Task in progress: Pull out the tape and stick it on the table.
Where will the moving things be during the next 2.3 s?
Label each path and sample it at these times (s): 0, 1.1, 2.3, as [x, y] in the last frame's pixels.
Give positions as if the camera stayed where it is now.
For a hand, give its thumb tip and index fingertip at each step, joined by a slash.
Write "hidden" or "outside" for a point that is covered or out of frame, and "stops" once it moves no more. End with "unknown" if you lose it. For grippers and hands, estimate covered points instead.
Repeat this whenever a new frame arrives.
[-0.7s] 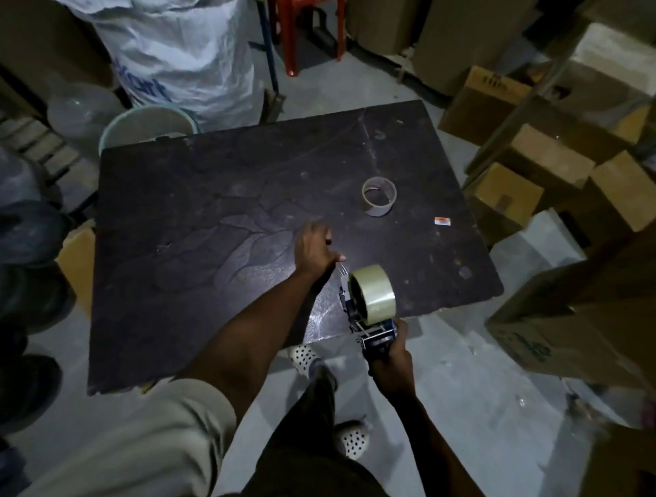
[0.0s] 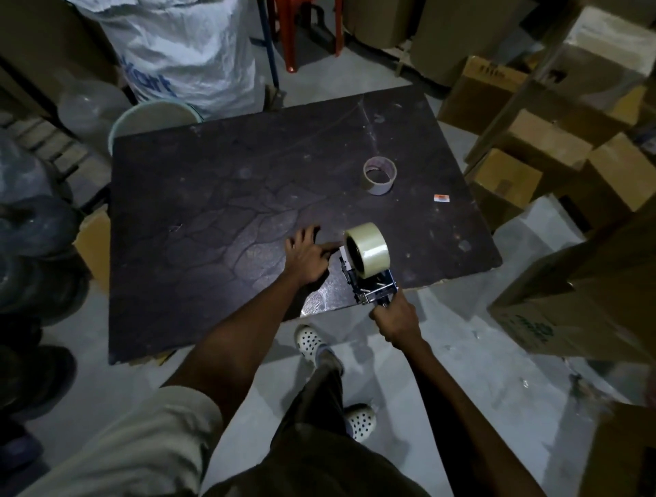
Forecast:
blue tape dispenser with clear tape roll: [370, 268] [416, 297] [345, 228]
left hand: [328, 253]/[339, 242] [338, 261]/[337, 246] [318, 241]/[305, 248]
right hand: [372, 313]/[384, 290] [412, 344]/[422, 317] [372, 239]/[376, 224]

